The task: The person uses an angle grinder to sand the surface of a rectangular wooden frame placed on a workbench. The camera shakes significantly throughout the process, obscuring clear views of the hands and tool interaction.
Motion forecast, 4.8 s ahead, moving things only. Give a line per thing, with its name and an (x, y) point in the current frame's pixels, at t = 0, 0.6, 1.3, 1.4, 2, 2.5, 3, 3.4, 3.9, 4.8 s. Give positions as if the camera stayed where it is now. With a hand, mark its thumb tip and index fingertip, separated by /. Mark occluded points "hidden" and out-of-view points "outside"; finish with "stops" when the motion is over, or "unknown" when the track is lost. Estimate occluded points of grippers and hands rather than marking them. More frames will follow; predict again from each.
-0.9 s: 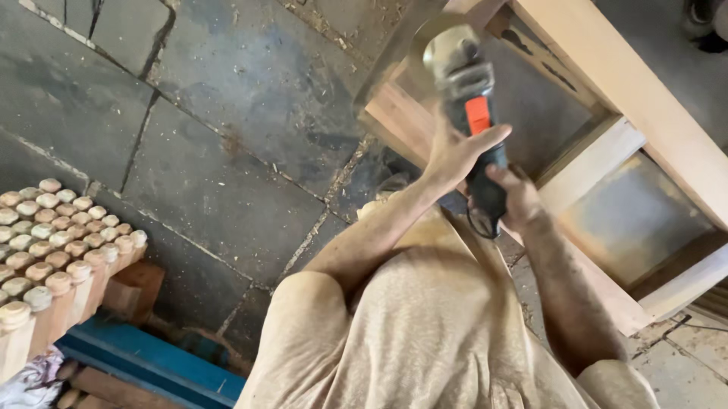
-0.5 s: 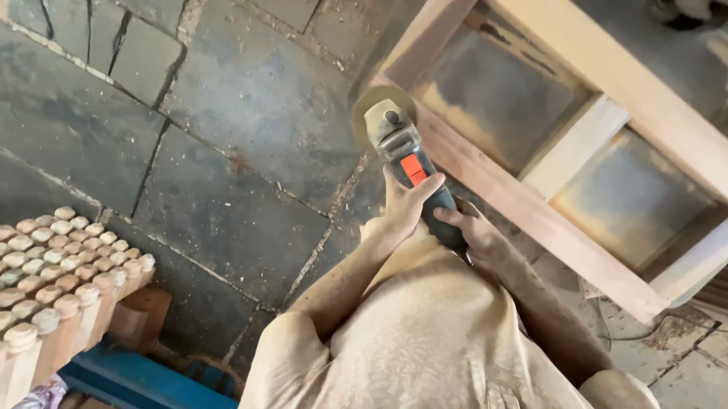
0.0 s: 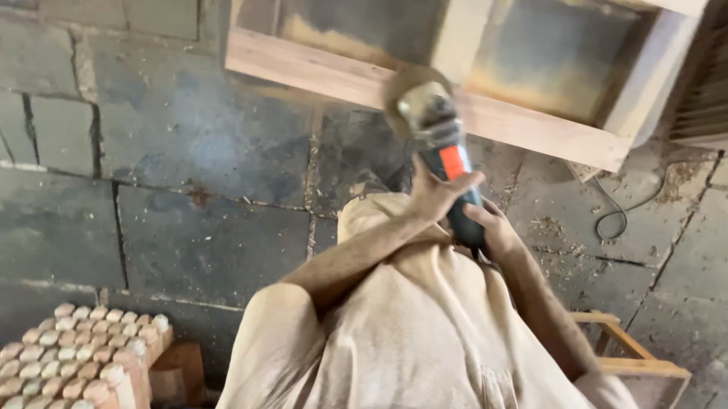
angle grinder with orange switch: (447, 156) (509, 181) (522, 0) (509, 8) (474, 62) (475, 145) (488, 168) (523, 7) (508, 63) (490, 193)
left hand: (478, 172)/(447, 146) (547, 209)/(511, 167) (549, 14)/outside (544, 20)/outside (502, 77)/(474, 52) (501, 169)/(478, 129) (520, 194)/(504, 157) (554, 25)/outside (538, 81)/(512, 52) (523, 225)/(499, 173)
right hand: (468, 205)/(459, 195) (506, 235)/(493, 222) (512, 66)/(487, 75) (504, 74)/(480, 83) (471, 125)/(455, 126) (466, 203)/(453, 196) (478, 222)/(457, 214) (514, 71)/(496, 75) (499, 123)/(480, 126) (474, 246)/(458, 234)

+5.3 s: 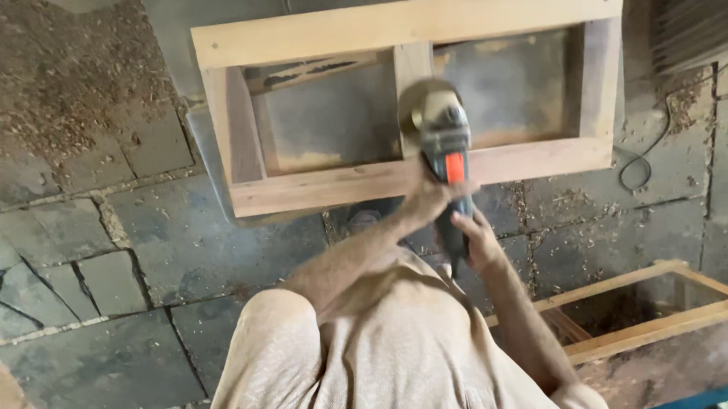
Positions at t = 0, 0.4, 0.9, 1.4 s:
angle grinder with orange switch: (447, 164) (420, 84) (417, 161) (501, 216)
left hand: (477, 186)/(461, 156) (446, 96)/(421, 65) (443, 177)/(419, 147) (530, 247)/(516, 215)
right hand: (456, 216)/(446, 208) (430, 136)/(422, 135) (429, 211)/(421, 201) (504, 260)/(488, 251)

